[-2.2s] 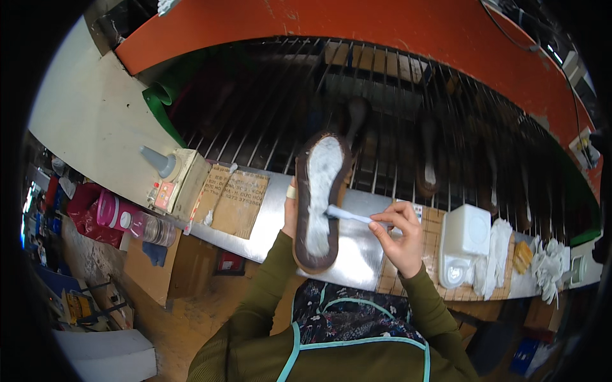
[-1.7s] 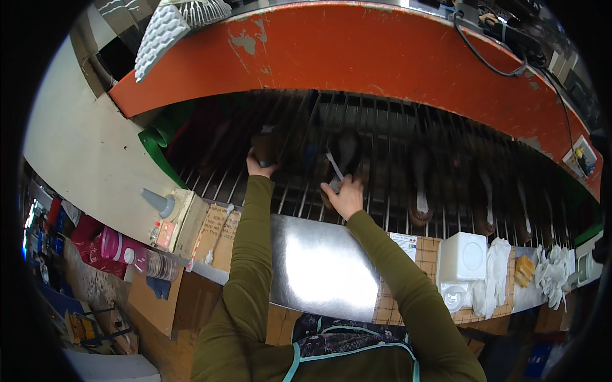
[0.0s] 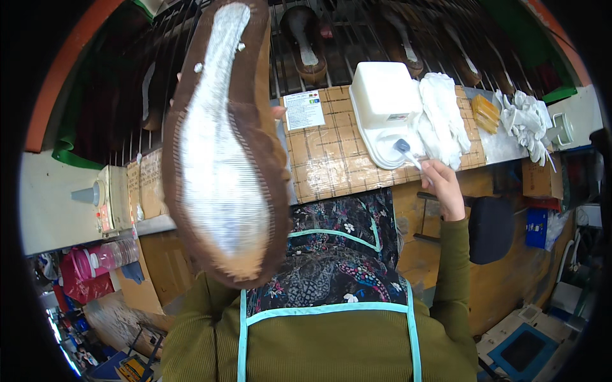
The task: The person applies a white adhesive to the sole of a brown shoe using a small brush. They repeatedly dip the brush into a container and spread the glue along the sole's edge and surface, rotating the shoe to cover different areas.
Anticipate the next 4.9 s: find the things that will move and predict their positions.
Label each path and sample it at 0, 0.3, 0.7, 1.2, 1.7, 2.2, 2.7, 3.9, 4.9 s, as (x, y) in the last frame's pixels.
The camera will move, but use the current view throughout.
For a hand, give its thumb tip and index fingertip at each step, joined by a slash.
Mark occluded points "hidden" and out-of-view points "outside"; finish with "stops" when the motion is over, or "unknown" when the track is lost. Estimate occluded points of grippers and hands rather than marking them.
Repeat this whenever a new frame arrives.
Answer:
small white glue brush: (411, 157) (404, 129) (339, 125) (326, 25) (332, 86) (336, 138) (342, 102) (327, 123) (371, 115)
brown suede shoe on last: (226, 148) (298, 124) (274, 115) (251, 124) (244, 119) (256, 114) (278, 119) (253, 125) (292, 103)
left hand: (215, 150)/(217, 99) (299, 120)/(259, 92) (292, 117)/(277, 102) (294, 124)/(279, 118) (287, 112)/(270, 107) (292, 102)/(264, 87) (303, 106)/(266, 78) (287, 111)/(254, 81) (309, 91)/(277, 40)
right hand: (423, 163)/(418, 169) (417, 148)/(423, 136) (357, 147)/(352, 127) (348, 49)/(344, 29) (352, 95)/(344, 76) (354, 140)/(345, 124) (360, 121)/(355, 110) (346, 136)/(340, 120) (380, 127)/(373, 107)

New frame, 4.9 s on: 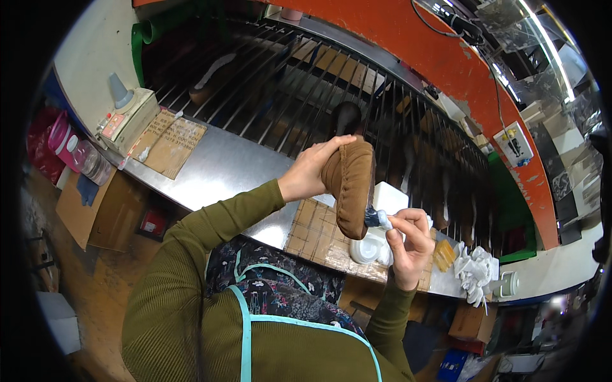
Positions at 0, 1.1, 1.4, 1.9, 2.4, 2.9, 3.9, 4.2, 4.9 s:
small white glue brush: (382, 220) (379, 228) (381, 259) (377, 261) (385, 236) (370, 196) (372, 191) (372, 197) (366, 206)
brown suede shoe on last: (351, 187) (343, 221) (310, 202) (298, 174) (325, 206) (338, 209) (332, 205) stops
left hand: (345, 183)/(354, 139) (322, 273)/(348, 243) (283, 213)/(308, 192) (279, 131)/(331, 158) (318, 186)/(326, 188) (332, 214)/(336, 189) (339, 188)/(342, 178) stops
right hand: (383, 229)/(387, 215) (385, 227)/(387, 215) (389, 269)/(391, 266) (386, 266)/(384, 269) (394, 252)/(399, 246) (375, 213)/(382, 207) (382, 200)/(388, 191) (382, 208)/(387, 199) (376, 216)/(380, 207)

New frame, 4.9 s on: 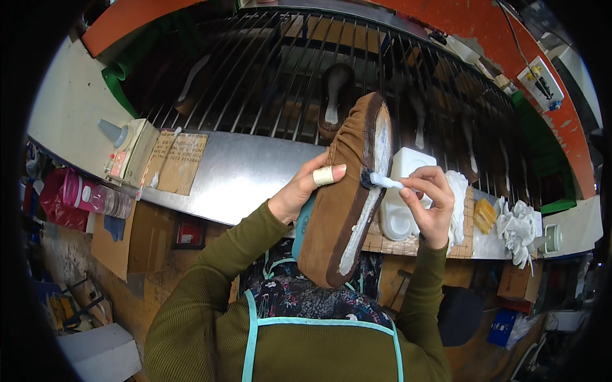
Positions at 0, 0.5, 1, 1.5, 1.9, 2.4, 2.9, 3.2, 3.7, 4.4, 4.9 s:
small white glue brush: (385, 181) (390, 193) (364, 233) (359, 190) (361, 199) (365, 225) (374, 212) (361, 203) (302, 214) (301, 209) (352, 89)
brown suede shoe on last: (346, 191) (356, 190) (325, 178) (321, 180) (323, 175) (326, 173) (331, 182) (321, 201) (289, 241) (278, 233) (260, 104)
left hand: (343, 166)/(354, 154) (337, 163)/(360, 156) (312, 169)/(321, 152) (314, 176)/(319, 151) (318, 167)/(322, 143) (322, 144)/(331, 135) (331, 134)/(345, 144) (326, 152)/(352, 166) (317, 228)/(341, 256) (318, 227)/(320, 258) (244, 95)/(264, 95)
right hand: (399, 191)/(402, 180) (410, 192)/(412, 183) (373, 246)/(376, 238) (371, 207)/(376, 198) (373, 212)/(376, 203) (376, 235)/(378, 226) (388, 220)/(391, 210) (375, 207)/(376, 194) (311, 207)/(299, 196) (314, 194)/(302, 186) (339, 97)/(347, 101)

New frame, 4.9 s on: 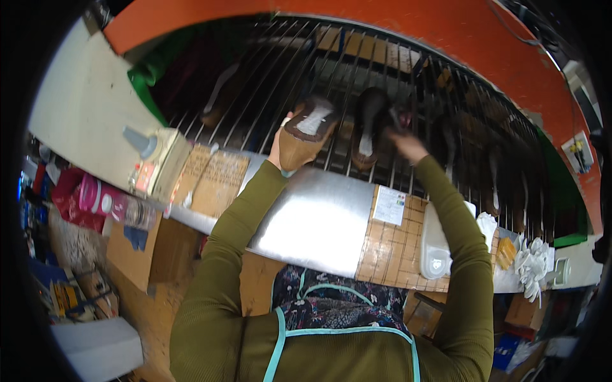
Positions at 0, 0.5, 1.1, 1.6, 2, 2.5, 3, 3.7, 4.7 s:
small white glue brush: (396, 121) (354, 116) (438, 204) (444, 274) (439, 270) (447, 256) (443, 236) (466, 200) (431, 255)
brown suede shoe on last: (308, 132) (279, 100) stops
brown suede shoe on last: (368, 129) (362, 123) (382, 246) (373, 242) (360, 205) (424, 245) (431, 255) (431, 257) (435, 243)
left hand: (289, 119)/(311, 122) (261, 115)/(266, 109) (342, 235)/(375, 216) (329, 273)/(353, 217) (354, 246)/(343, 182) (398, 234)/(402, 224) (408, 244)/(414, 243) (408, 246)/(414, 251) (411, 219)/(419, 222)
right hand: (384, 130)/(389, 132) (338, 144)/(365, 121) (423, 265)/(423, 228) (450, 282)/(452, 281) (449, 276)/(450, 278) (450, 271)/(454, 268) (445, 254)/(451, 248) (472, 215)/(479, 206) (443, 261)/(448, 254)

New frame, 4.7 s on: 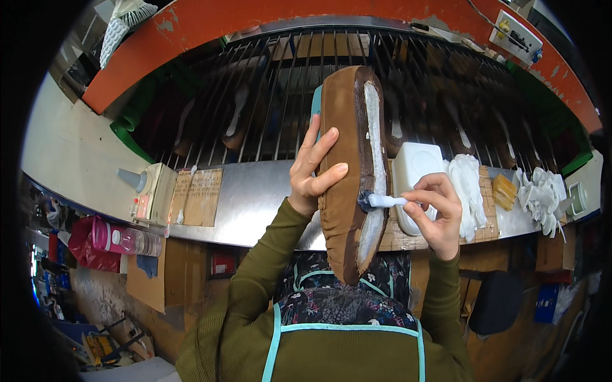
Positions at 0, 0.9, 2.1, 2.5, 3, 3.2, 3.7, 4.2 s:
small white glue brush: (385, 201) (385, 205) (389, 206) (390, 210) (402, 202) (402, 191) (382, 161) (398, 203)
brown suede shoe on last: (352, 174) (348, 175) (343, 185) (348, 173) (356, 159) (361, 162) (368, 174) (375, 217)
left hand: (352, 171)/(346, 165) (349, 172)/(342, 165) (348, 183)/(341, 162) (347, 168)/(341, 143) (350, 151)/(341, 118) (355, 154)/(346, 117) (362, 216)/(368, 153) (367, 281)/(393, 247)
right hand: (403, 204)/(405, 195) (403, 211)/(407, 200) (400, 222)/(403, 213) (402, 220)/(404, 211) (411, 211)/(412, 199) (409, 199)/(412, 185) (384, 167)/(386, 147) (402, 196)/(402, 182)

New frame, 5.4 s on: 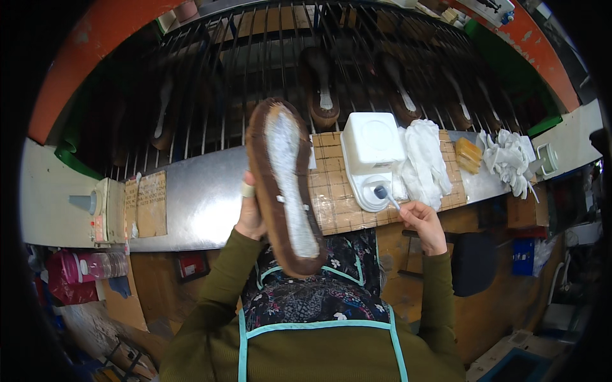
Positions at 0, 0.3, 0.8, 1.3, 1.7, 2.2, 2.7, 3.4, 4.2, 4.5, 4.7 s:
small white glue brush: (391, 200) (378, 168) (337, 131) (334, 129) (344, 159) (352, 159) (353, 162) (331, 193) (326, 192) (330, 208) (335, 214)
brown suede shoe on last: (285, 186) (319, 175) (313, 177) (310, 177) (310, 181) (315, 187) (319, 193) (297, 190) (289, 185) (283, 180) (282, 177)
left hand: (243, 172)/(284, 162) (293, 180)/(312, 152) (304, 211)/(304, 151) (294, 191)/(304, 145) (289, 165)/(312, 144) (300, 167)/(319, 145) (292, 167)/(323, 149) (271, 170)/(291, 152) (269, 168)/(282, 145) (262, 156)/(278, 140) (259, 147)/(278, 141)
right hand: (403, 205)/(401, 210) (397, 181)/(406, 172) (355, 148)/(359, 138) (353, 137)/(355, 127) (361, 164)/(363, 154) (367, 166)/(371, 155) (374, 164)/(374, 154) (347, 207)/(348, 200) (343, 201)/(344, 191) (346, 214)/(347, 205) (350, 219)/(351, 210)

